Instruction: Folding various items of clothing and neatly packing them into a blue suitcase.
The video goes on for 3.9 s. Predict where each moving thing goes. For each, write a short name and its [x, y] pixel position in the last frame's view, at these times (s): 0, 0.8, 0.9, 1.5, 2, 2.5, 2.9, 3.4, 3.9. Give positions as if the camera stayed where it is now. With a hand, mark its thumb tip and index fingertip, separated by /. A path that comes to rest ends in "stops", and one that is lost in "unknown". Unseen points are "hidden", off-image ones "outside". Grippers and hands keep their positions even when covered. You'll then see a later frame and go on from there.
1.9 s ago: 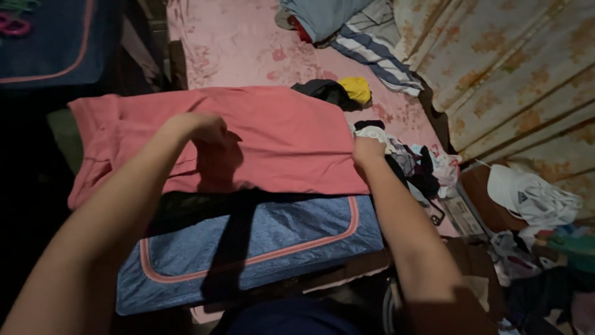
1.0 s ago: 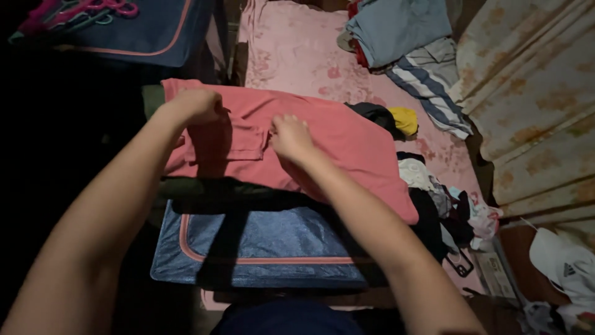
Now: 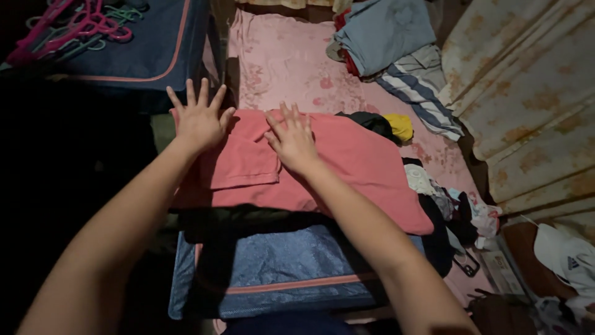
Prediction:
pink T-shirt: [288, 166] [288, 181] [283, 183] [285, 187] [279, 189] [288, 189] [291, 181] [292, 188] [297, 185]
left hand: [233, 111]/[224, 84] [320, 125]/[312, 101] [330, 127]/[324, 105] [331, 137]/[325, 133] [331, 125]/[330, 123] [300, 133]/[294, 124] [249, 113]/[259, 104] [244, 120]/[242, 115] [262, 153]/[239, 162]
right hand: [265, 136]/[266, 112] [356, 145]/[360, 127] [361, 146]/[365, 130] [368, 151]/[365, 144] [368, 149]/[356, 140] [380, 155]/[379, 149] [404, 161]/[408, 155] [427, 180]/[432, 175] [424, 189]/[426, 185]

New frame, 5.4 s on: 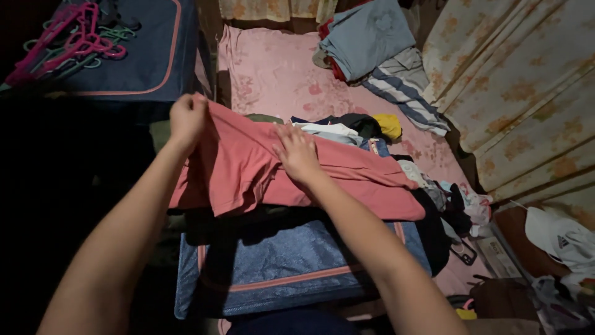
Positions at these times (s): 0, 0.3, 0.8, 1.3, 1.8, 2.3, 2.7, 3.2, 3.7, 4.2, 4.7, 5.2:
left hand: [205, 98]/[203, 103] [208, 108]/[204, 114] [203, 97]/[207, 103] [192, 91]/[184, 92] [205, 116]/[194, 108] [206, 123]/[201, 105] [207, 116]/[196, 98] [231, 159]/[216, 164] [226, 142]/[229, 154] [221, 155]/[203, 159] [220, 133]/[212, 139] [232, 138]/[215, 116]
right hand: [274, 147]/[276, 123] [278, 148]/[278, 124] [226, 179]/[227, 158] [241, 172]/[245, 168] [266, 158]/[284, 173] [276, 170]/[277, 175] [265, 169]/[269, 170] [276, 150]/[277, 149] [296, 121]/[267, 127] [277, 157]/[278, 164] [271, 157]/[276, 150] [281, 157]/[284, 148]

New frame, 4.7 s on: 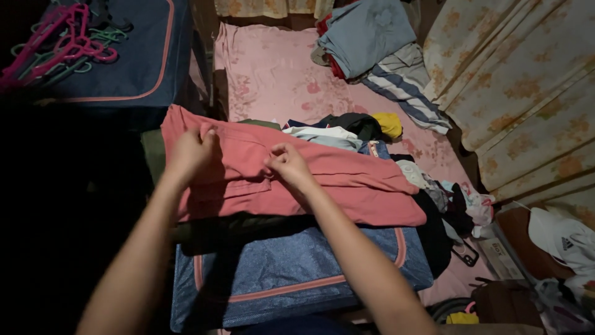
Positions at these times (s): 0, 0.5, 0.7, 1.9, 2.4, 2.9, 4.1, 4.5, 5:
pink T-shirt: [284, 174] [280, 175] [280, 178] [271, 186] [270, 183] [265, 183] [280, 183] [257, 176] [254, 174]
left hand: [215, 134]/[207, 140] [227, 139]/[209, 116] [257, 153]/[245, 132] [317, 173]/[314, 171] [300, 147]/[292, 140] [323, 159]/[317, 142] [345, 180]/[343, 157] [296, 135]/[308, 138] [297, 162]/[297, 154]
right hand: [267, 157]/[272, 150] [277, 157]/[280, 148] [298, 169]/[301, 157] [401, 183]/[405, 179] [390, 173]/[390, 173] [391, 176]/[402, 183] [397, 158]/[391, 156] [310, 162]/[311, 136] [338, 156]/[339, 151]

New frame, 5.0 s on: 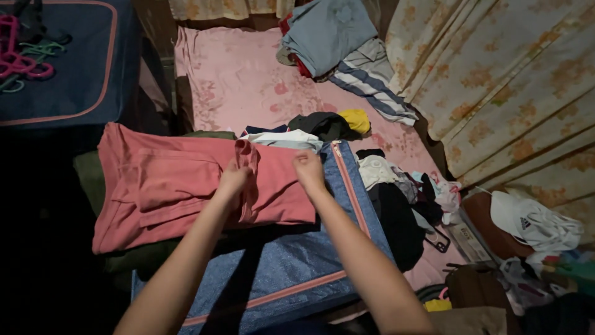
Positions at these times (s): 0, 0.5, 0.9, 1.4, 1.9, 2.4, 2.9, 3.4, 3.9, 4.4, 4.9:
pink T-shirt: [206, 186] [206, 187] [203, 184] [162, 186] [162, 187] [168, 185] [143, 172] [166, 168] [205, 175] [261, 174] [296, 179]
left hand: [250, 170]/[251, 161] [282, 178]/[276, 164] [262, 174]/[251, 151] [117, 138]/[160, 137] [129, 161]/[134, 148] [131, 167]/[121, 145] [118, 156]/[110, 158] [136, 140]/[151, 136] [144, 153]/[182, 144] [234, 166]/[247, 163] [271, 169]/[276, 169]
right hand: [294, 159]/[296, 154] [292, 172]/[304, 174] [285, 151]/[282, 149] [140, 148]/[136, 155] [153, 160]/[145, 158] [207, 158]/[230, 153] [159, 142]/[153, 137] [145, 219]/[137, 184] [242, 145]/[242, 141] [298, 139]/[300, 128] [329, 144]/[331, 137]

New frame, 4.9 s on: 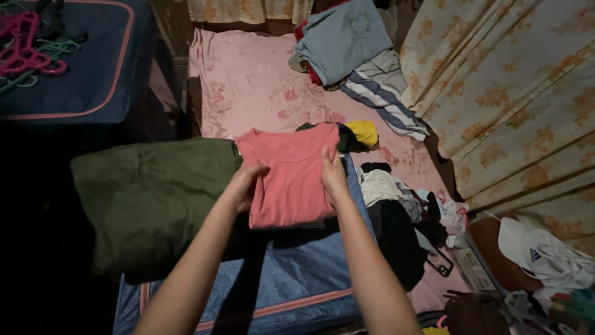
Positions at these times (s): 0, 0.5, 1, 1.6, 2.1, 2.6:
left hand: [266, 167]/[272, 168] [289, 163]/[278, 135] [280, 166]/[261, 139] stops
right hand: [325, 147]/[329, 140] [291, 155]/[298, 135] [291, 161]/[296, 141] [290, 161]/[294, 141] [290, 160]/[295, 136] [290, 161]/[295, 136]

